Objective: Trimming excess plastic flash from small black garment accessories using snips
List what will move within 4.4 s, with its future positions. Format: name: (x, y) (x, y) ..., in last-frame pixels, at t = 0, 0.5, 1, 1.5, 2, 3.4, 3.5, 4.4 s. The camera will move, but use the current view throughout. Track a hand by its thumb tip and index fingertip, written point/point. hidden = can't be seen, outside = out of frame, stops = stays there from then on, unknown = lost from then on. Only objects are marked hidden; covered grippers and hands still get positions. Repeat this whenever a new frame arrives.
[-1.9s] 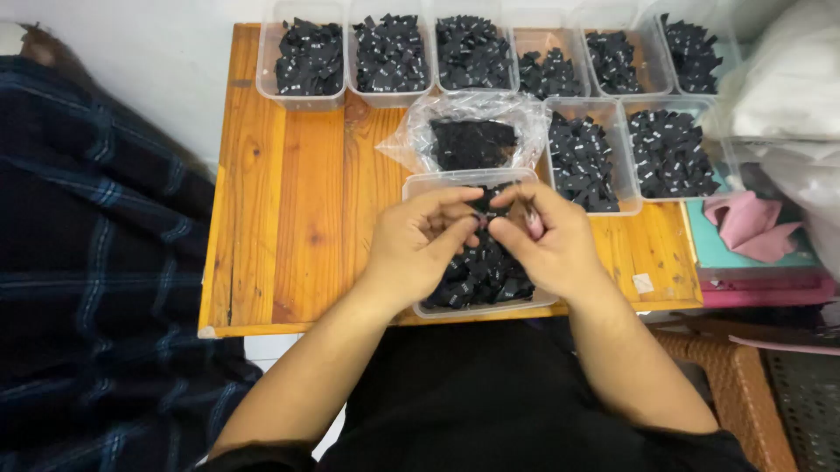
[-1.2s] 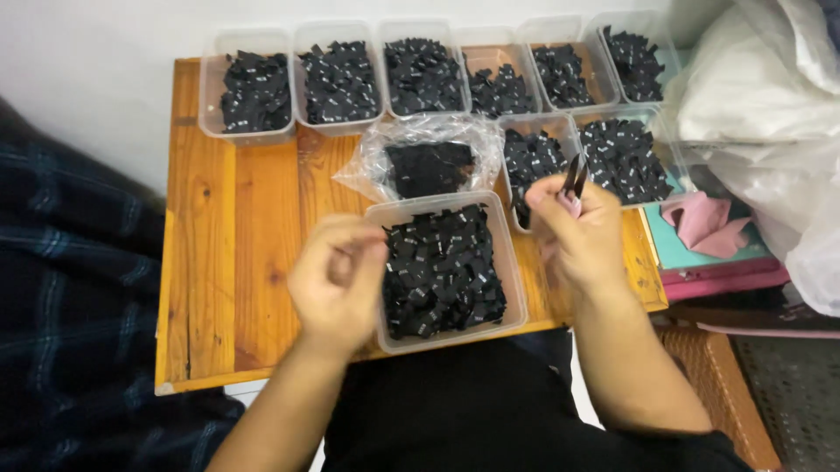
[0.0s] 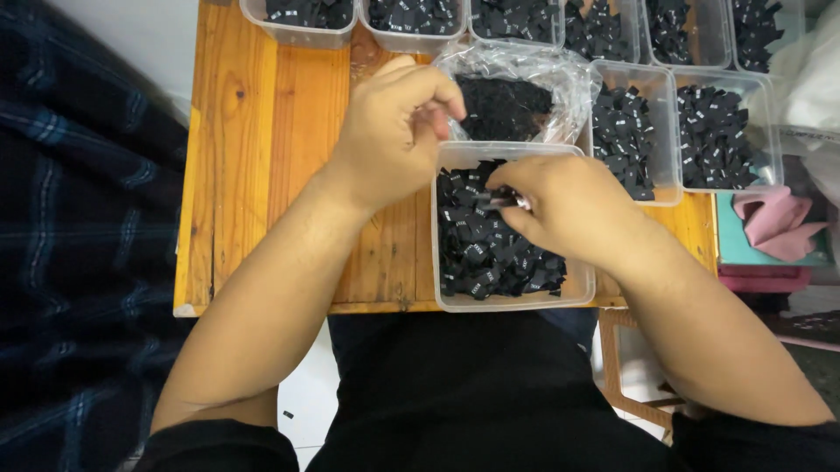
pink-handled thread snips: (514, 201) (511, 219) (565, 196) (576, 201) (603, 194) (589, 198) (592, 196) (562, 204)
small black garment label: hidden hidden (513, 196) (516, 192) (541, 178) (526, 190) (529, 190) (525, 177)
left hand: (413, 120)/(455, 127) (452, 114)/(469, 114) (512, 207)/(520, 188) (506, 183)/(513, 164) (517, 178)/(526, 148) (525, 199)/(526, 192) (529, 200)/(528, 192) (529, 187)/(533, 178)
right hand: (508, 211)/(490, 183) (511, 231)/(505, 214) (513, 207)/(514, 198) (521, 209)/(531, 213) (546, 193)/(557, 193) (528, 194)/(534, 185) (534, 191)/(538, 185) (568, 204)/(538, 168)

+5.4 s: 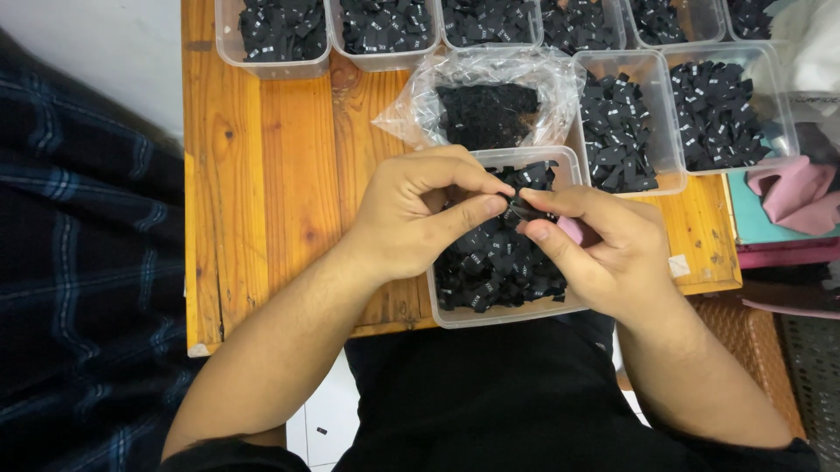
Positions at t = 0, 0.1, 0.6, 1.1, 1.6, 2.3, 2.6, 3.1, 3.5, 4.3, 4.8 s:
pink-handled thread snips: (556, 223) (557, 223) (558, 223) (560, 223) (557, 223) (557, 223) (553, 222) (571, 212) (579, 211) (636, 180) (668, 152)
small black garment label: (511, 199) (511, 199) (511, 201) (511, 203) (510, 203) (509, 204) (507, 204) (503, 186) (467, 140) hidden hidden
left hand: (506, 202)/(507, 192) (506, 202)/(507, 193) (507, 205)/(508, 196) (507, 203)/(508, 197) (507, 205)/(508, 199) (507, 209)/(507, 205) (507, 210)/(507, 208) (492, 190)/(500, 173) (463, 151)/(462, 119) (381, 42)/(383, 34) (406, 53)/(411, 36)
right hand: (520, 223)/(522, 203) (520, 221)/(523, 203) (522, 219)/(522, 202) (532, 221)/(533, 205) (527, 219)/(527, 202) (527, 219)/(527, 202) (523, 221)/(522, 204) (549, 209)/(546, 180) (562, 205)/(558, 173) (606, 179)/(605, 163) (642, 157)/(623, 141)

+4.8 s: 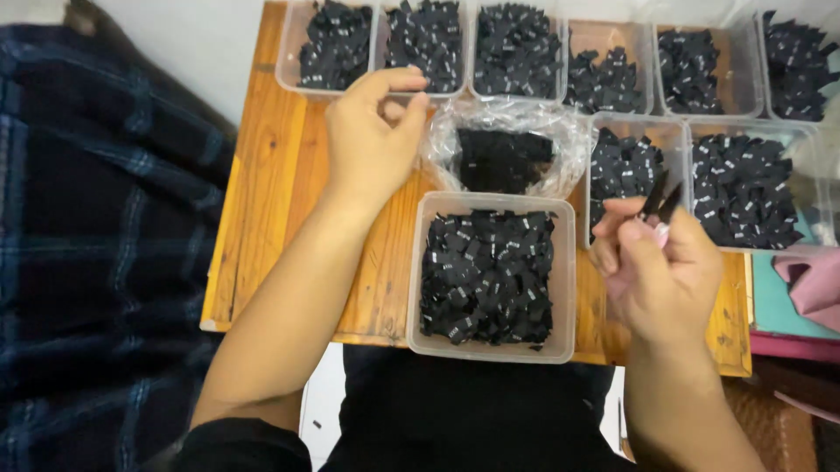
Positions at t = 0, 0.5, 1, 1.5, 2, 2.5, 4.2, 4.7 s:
pink-handled thread snips: (654, 227) (645, 231) (670, 229) (645, 234) hidden hidden hidden hidden
left hand: (421, 101)/(426, 88) (499, 207)/(504, 202) (449, 247)/(458, 237) (448, 246)/(453, 237) (450, 232)/(454, 238) (445, 236)/(454, 230) (466, 121)/(475, 122) (494, 75)/(511, 50)
right hand: (627, 227)/(613, 208) (628, 233)/(602, 212) (650, 236)/(622, 222) (610, 236)/(591, 229) (741, 372)/(749, 346) (807, 434)/(800, 404) unknown

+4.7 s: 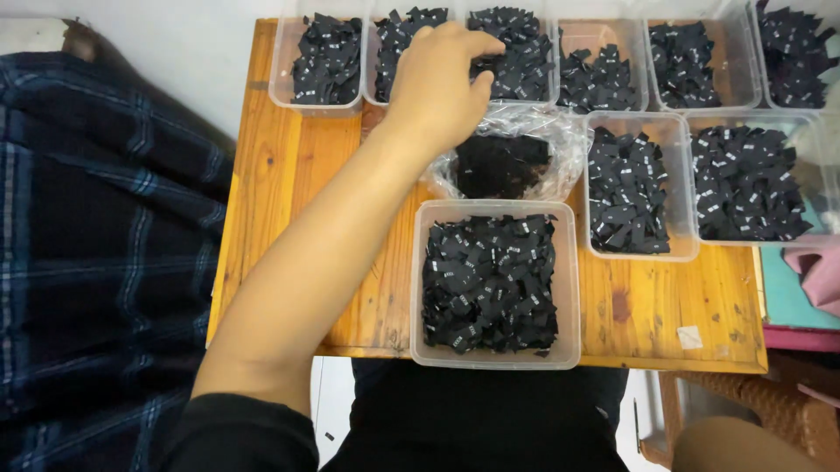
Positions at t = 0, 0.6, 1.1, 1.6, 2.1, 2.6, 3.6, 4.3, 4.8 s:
pink-handled thread snips: hidden (737, 356) (677, 348) (675, 341) (649, 322) (616, 275) hidden hidden hidden
left hand: (485, 73)/(500, 48) (426, 233)/(446, 226) (448, 234)/(456, 231) (466, 161)/(453, 166) (495, 62)/(507, 52) (403, 137)/(422, 133) (399, 158)/(420, 150) (449, 231)/(466, 236) (463, 249)/(472, 256)

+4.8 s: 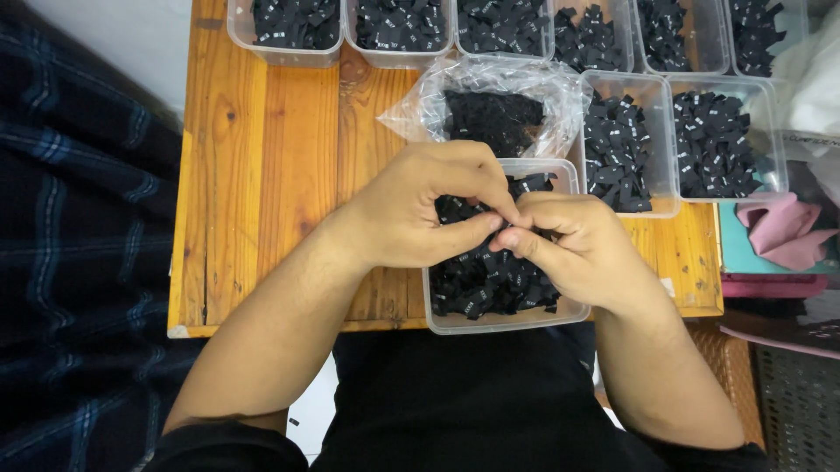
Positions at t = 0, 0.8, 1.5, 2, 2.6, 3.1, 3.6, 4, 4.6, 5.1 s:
small black garment label: (505, 224) (508, 197) (515, 194) (530, 200) (520, 196) (522, 205) (522, 208) (540, 149) (541, 5) hidden
small black garment label: hidden hidden hidden hidden hidden (489, 207) (504, 196) (511, 188) (489, 148) (505, 177)
left hand: (503, 214)/(520, 221) (510, 194)/(521, 164) (502, 187)/(519, 164) (479, 205)/(487, 207) (462, 251)/(461, 264) (488, 222)/(510, 185) (506, 208)/(519, 161) (504, 191)/(517, 187) (484, 165)/(497, 125) (497, 180)/(500, 178)
right hand: (500, 238)/(498, 248) (517, 207)/(507, 221) (519, 203)/(533, 174) (537, 196)/(526, 194) (517, 205)/(520, 177) (520, 220)/(526, 194) (522, 215)/(529, 199) (543, 149)/(548, 145) (544, 15)/(538, 1) (588, 247)/(592, 218)

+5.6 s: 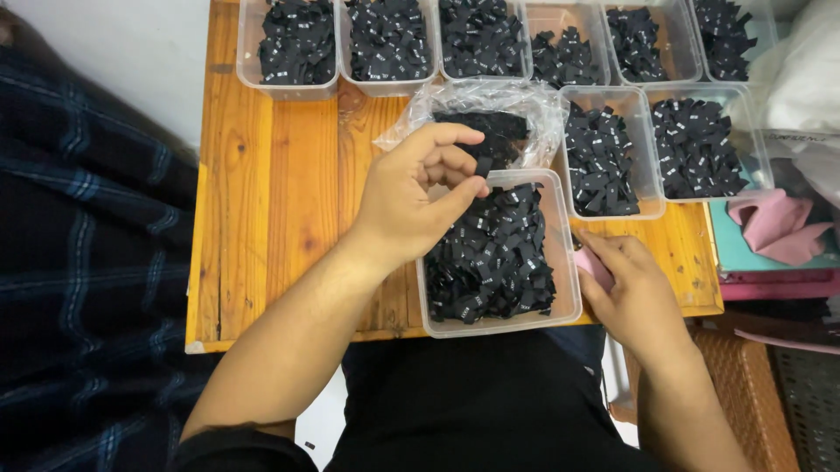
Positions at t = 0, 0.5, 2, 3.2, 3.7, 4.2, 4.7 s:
pink-handled thread snips: (591, 265) (619, 278) (521, 155) (487, 166) stops
small black garment label: (482, 168) (470, 156) (480, 153) (469, 150) (471, 151) (472, 155) (476, 158)
left hand: (480, 181)/(480, 142) (469, 169)/(454, 155) (468, 161)/(472, 145) (471, 155)/(472, 144) (470, 155)/(469, 145) (466, 154)/(471, 148) (472, 159)/(475, 156)
right hand: (579, 273)/(581, 231) (626, 265)/(603, 264) (523, 148)/(495, 157) (492, 169)/(476, 180) stops

